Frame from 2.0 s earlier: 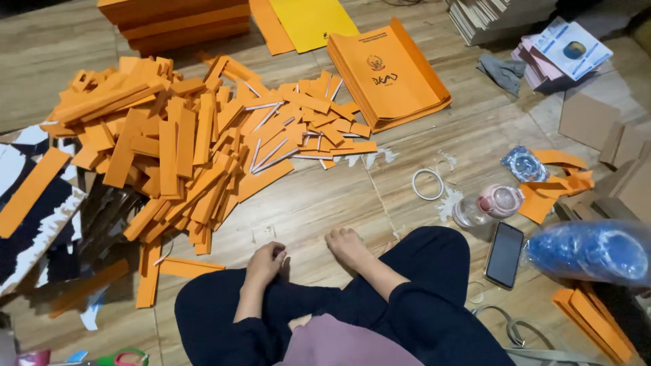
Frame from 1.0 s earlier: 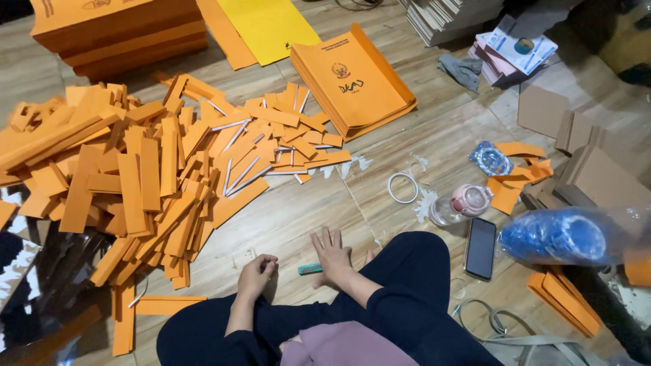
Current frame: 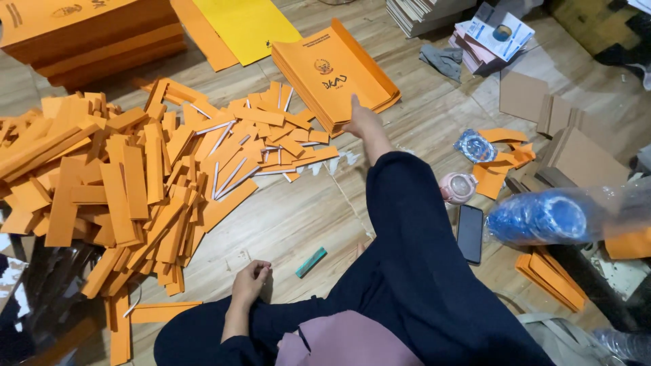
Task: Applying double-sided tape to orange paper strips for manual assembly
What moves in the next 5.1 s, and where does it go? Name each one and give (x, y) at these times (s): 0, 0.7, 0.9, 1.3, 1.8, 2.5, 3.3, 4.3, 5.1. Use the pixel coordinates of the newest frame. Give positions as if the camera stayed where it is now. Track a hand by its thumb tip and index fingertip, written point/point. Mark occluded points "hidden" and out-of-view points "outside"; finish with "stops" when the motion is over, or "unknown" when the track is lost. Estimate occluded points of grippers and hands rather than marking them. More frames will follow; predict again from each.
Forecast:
orange printed folder: hidden hidden hidden hidden hidden hidden (434, 20) (387, 58) (252, 230)
left hand: (266, 268)/(270, 267) (266, 267)/(269, 265) (267, 266)/(269, 266) (266, 264)/(268, 265) (265, 263)/(268, 265) (266, 261)/(269, 263) (263, 255)/(268, 259) (245, 237)/(254, 236) (235, 263)/(233, 259)
right hand: (343, 128)/(355, 93) (332, 210)/(323, 183) (323, 238)/(315, 223) (324, 231)/(313, 217) (322, 228)/(312, 215) (321, 226)/(311, 212) (385, 69)/(386, 82) (388, 118)/(394, 111) (327, 117)/(317, 118)

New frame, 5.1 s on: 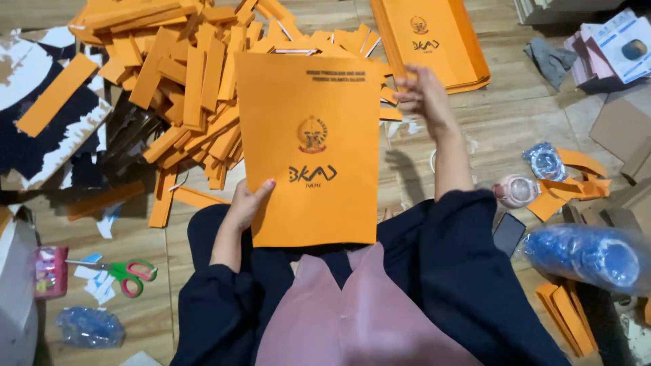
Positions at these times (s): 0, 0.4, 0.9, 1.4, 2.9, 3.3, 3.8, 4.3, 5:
orange printed folder: (310, 150) (313, 140) (316, 143) (323, 137) (275, 153) (273, 153) (273, 151) (276, 153) (281, 144)
left hand: (278, 180)/(277, 177) (294, 164)/(289, 160) (296, 187)/(270, 173) (273, 163)/(274, 162) (195, 189)/(195, 179) (200, 186)/(199, 176) (200, 185)/(199, 174) (209, 181)/(207, 171) (211, 179)/(199, 154)
right hand: (422, 65)/(407, 66) (357, 186)/(372, 167) (359, 187)/(376, 171) (304, 196)/(301, 180) (366, 195)/(374, 193) (365, 195)/(371, 193) (363, 193)/(371, 195) (365, 196)/(369, 197) (347, 161)/(353, 133)

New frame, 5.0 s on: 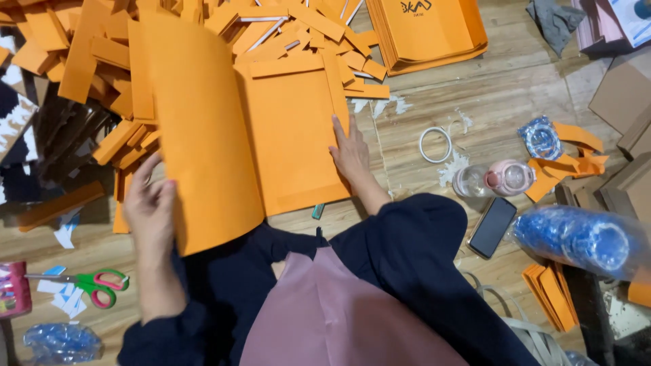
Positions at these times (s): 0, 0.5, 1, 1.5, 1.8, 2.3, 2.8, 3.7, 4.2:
orange printed folder: (249, 142) (245, 142) (246, 143) (294, 136) (303, 135) (305, 130) (286, 106) (429, 50) (430, 47)
left hand: (175, 183)/(156, 157) (137, 198)/(119, 174) (145, 191)/(127, 170) (248, 172)/(244, 143) (261, 184)/(245, 175) (274, 184)/(271, 173) (277, 191)/(274, 180) (287, 144)/(292, 128) (298, 133)/(299, 101)
right hand: (331, 148)/(336, 117) (322, 104)/(328, 79) (321, 106)/(327, 80) (345, 146)/(360, 128) (370, 169)/(362, 182) (359, 188)/(363, 187) (330, 193)/(330, 185) (434, 87)/(457, 92) outside

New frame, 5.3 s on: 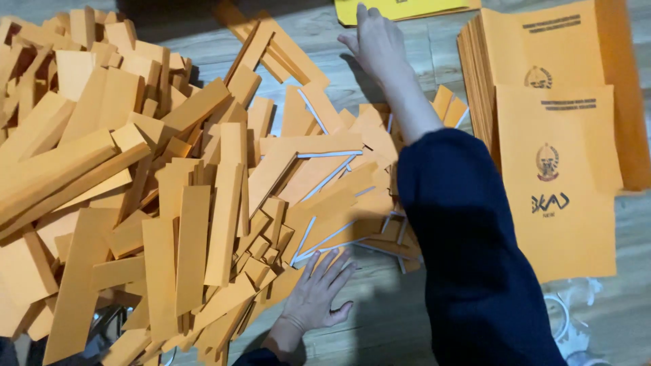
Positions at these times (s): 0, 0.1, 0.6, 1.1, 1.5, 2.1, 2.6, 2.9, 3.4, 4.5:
orange printed folder: (555, 181) (555, 181) (524, 163) (542, 168) (472, 37) outside outside outside outside hidden
left hand: (352, 306)/(356, 265) (352, 306)/(355, 267) (346, 296)/(353, 271) (339, 336)/(329, 307) (340, 334)/(329, 305) (344, 332)/(330, 300) (345, 335)/(331, 303) (342, 344)/(330, 317) (317, 336)/(308, 324) (287, 300)/(288, 291)
right hand: (339, 38)/(362, 15) (396, 43)/(419, 14) (529, 239)/(510, 244) (499, 255)/(515, 254) (443, 146)/(451, 147) (400, 48)/(408, 34) (389, 63)/(394, 52) (405, 265)/(395, 248) outside/(417, 355) (439, 320)/(456, 307)

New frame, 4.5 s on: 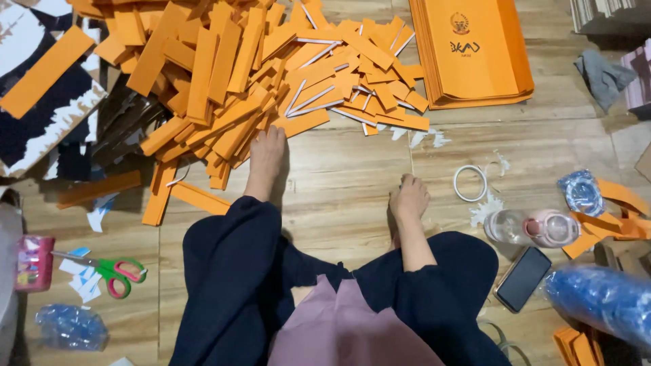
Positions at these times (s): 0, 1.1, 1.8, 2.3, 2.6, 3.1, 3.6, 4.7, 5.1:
folded orange paper strip: hidden (324, 198) (326, 194) (316, 185) (319, 179) (327, 188) (325, 187) (154, 186) (154, 186)
left hand: (277, 140)/(278, 132) (325, 204)/(323, 199) (319, 202)/(319, 196) (311, 197)/(311, 190) (316, 199)/(322, 195) (297, 204)/(298, 189) (293, 199)/(293, 189) (208, 99)/(183, 89) (185, 95)/(181, 95)
right hand: (393, 192)/(405, 179) (324, 211)/(322, 213) (326, 206)/(325, 204) (324, 211)/(323, 206) (319, 213)/(317, 213) (361, 187)/(360, 183) (360, 190)/(358, 186) (327, 209)/(324, 204) (328, 205)/(324, 202)

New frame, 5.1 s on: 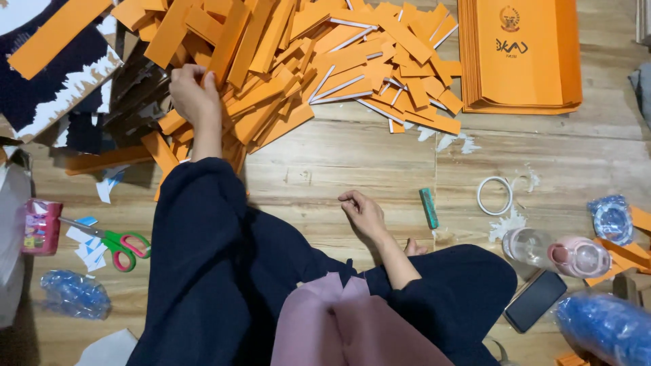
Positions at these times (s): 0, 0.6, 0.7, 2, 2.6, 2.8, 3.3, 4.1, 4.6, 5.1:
folded orange paper strip: (228, 43) (219, 88) (247, 114) (343, 197) (352, 209) (361, 206) (354, 203) (340, 198) (335, 198) (340, 202)
left hand: (209, 73)/(204, 73) (189, 119)/(189, 114) (220, 137)/(221, 131) (318, 201)/(317, 189) (331, 226)/(344, 218) (336, 247)/(357, 218) (341, 221)/(340, 204) (332, 205)/(330, 202) (327, 207)/(326, 200) (329, 211)/(328, 201)
right hand: (344, 204)/(341, 200) (347, 210)/(346, 198) (347, 210)/(351, 192) (372, 200)/(374, 196) (364, 202)/(353, 208) (355, 206)/(351, 205) (348, 213)/(345, 218) (343, 212)/(342, 214) (355, 206)/(356, 209) (340, 212)/(345, 213)

